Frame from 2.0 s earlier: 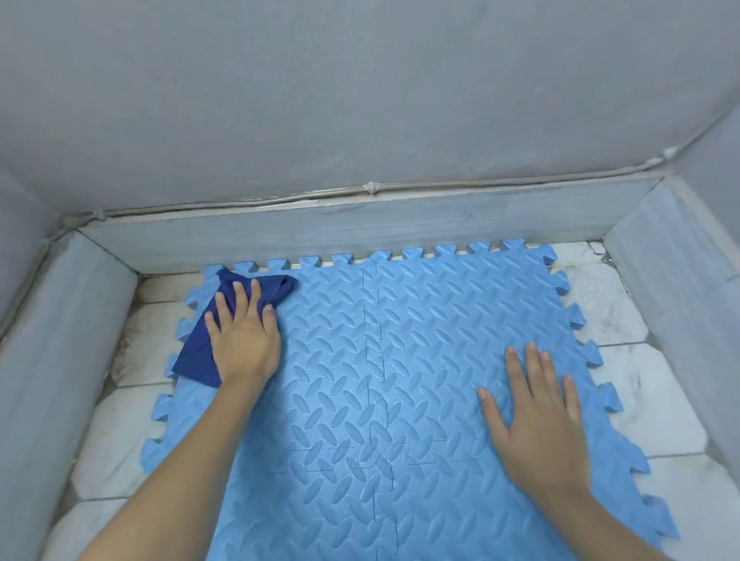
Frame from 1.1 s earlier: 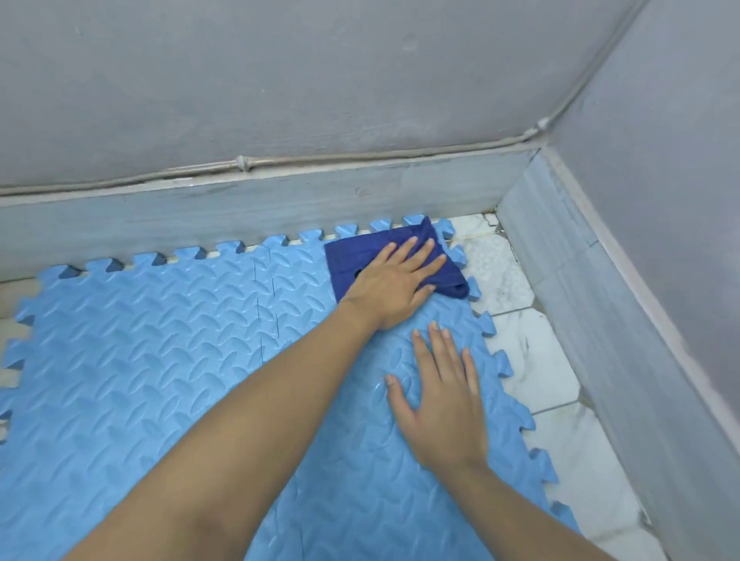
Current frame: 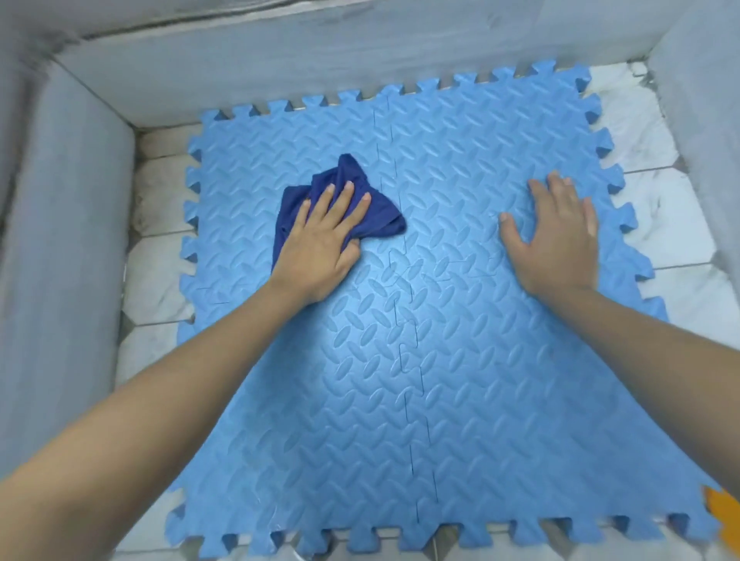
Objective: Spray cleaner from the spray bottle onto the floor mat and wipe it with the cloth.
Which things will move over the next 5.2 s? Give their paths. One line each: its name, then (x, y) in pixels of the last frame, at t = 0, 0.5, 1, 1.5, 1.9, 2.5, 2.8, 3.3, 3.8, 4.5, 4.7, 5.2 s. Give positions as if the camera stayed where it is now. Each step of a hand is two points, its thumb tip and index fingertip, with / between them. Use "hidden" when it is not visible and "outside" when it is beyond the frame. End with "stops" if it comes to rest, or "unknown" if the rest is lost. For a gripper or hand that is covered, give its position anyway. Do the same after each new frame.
dark blue cloth: (335, 214) (298, 437) (354, 384) (385, 188) (382, 157) (515, 188) (474, 315) (530, 260) (493, 322) (627, 510) (627, 544) (649, 539)
left hand: (354, 240)/(363, 196) (310, 501)/(332, 449) (380, 459)/(408, 412) (432, 203)/(443, 166) (446, 175)/(447, 139) (577, 205)/(598, 169) (542, 390)/(582, 351) (606, 323)/(630, 280) (575, 422)/(594, 363) outside outside (651, 438)/(660, 368)
right hand: (508, 214)/(539, 181) (459, 278)/(472, 244) (546, 363)/(555, 315) (576, 344)/(591, 312) (573, 346)/(590, 316) (635, 390)/(643, 348) (642, 396)/(654, 353) (576, 514)/(669, 444) (579, 519)/(668, 443) outside outside outside/(710, 521)

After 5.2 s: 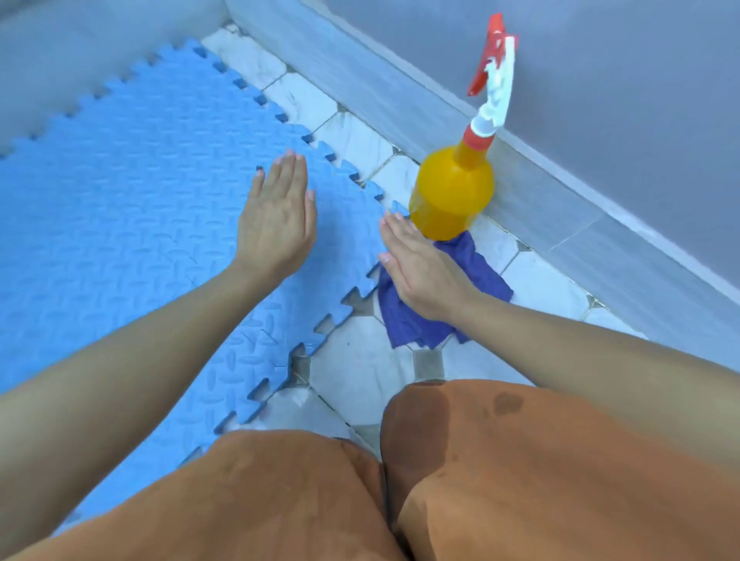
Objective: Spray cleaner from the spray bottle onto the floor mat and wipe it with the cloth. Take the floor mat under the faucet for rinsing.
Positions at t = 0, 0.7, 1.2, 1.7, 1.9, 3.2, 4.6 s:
blue foam floor mat: (156, 243) (156, 243) (156, 243) (141, 253) (110, 251) outside outside
left hand: (304, 192)/(292, 158) outside outside outside outside outside outside
right hand: (384, 254)/(386, 221) (163, 79)/(157, 38) (222, 147)/(223, 99) (186, 87)/(243, 101) (174, 72)/(216, 83) unknown

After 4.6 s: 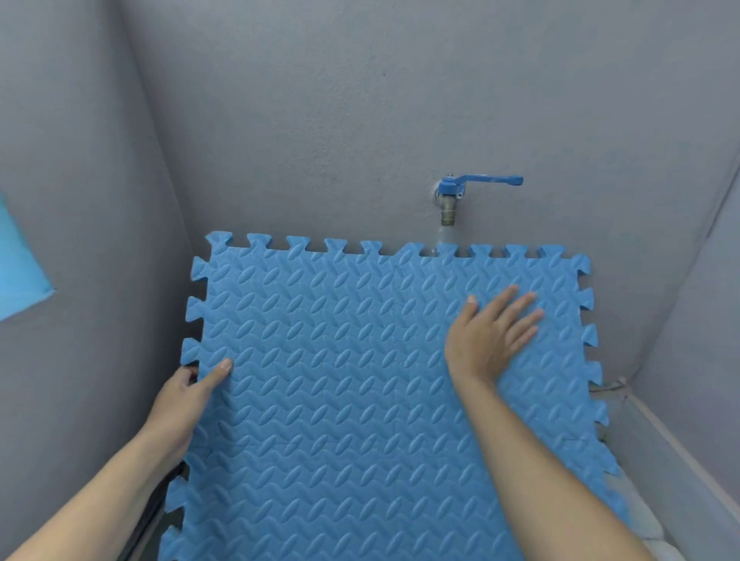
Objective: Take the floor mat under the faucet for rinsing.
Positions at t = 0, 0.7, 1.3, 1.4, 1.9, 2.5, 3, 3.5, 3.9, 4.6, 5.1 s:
blue foam floor mat: (399, 428) (440, 480) (442, 442) (437, 446) (424, 466) (380, 499) (420, 485) (423, 452) (421, 460) (422, 491) (439, 512)
left hand: (231, 353)/(225, 353) (304, 360)/(295, 362) (286, 343)/(279, 347) (281, 349)/(273, 353) (284, 360)/(276, 364) (244, 385)/(228, 393) (281, 374)/(272, 390) (281, 373)/(272, 388) (281, 374)/(272, 387) (289, 378)/(269, 382) (265, 490)/(236, 416)
right hand: (476, 302)/(514, 295) (505, 425)/(533, 388) (329, 393)/(333, 352) (298, 534)/(284, 483) (580, 496)/(586, 440) (442, 430)/(460, 390) (494, 409)/(503, 371) (502, 251)/(507, 175) (501, 251)/(503, 177) (586, 430)/(594, 445) (664, 488)/(732, 468)

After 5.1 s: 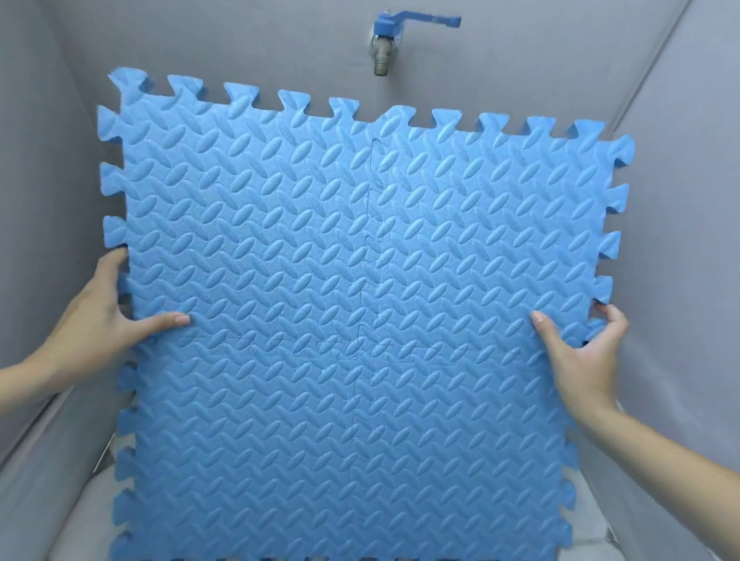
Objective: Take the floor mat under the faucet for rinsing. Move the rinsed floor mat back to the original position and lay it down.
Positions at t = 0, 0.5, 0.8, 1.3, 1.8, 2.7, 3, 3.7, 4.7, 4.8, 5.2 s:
blue foam floor mat: (356, 341) (353, 274) (354, 276) (367, 71) hidden hidden hidden hidden hidden hidden hidden
left hand: (191, 323)/(152, 254) (185, 261)/(129, 192) (185, 260)/(123, 193) (84, 89)/outside unknown
right hand: (535, 315)/(587, 303) (531, 280)/(614, 236) (539, 300)/(587, 249) (634, 116)/outside unknown

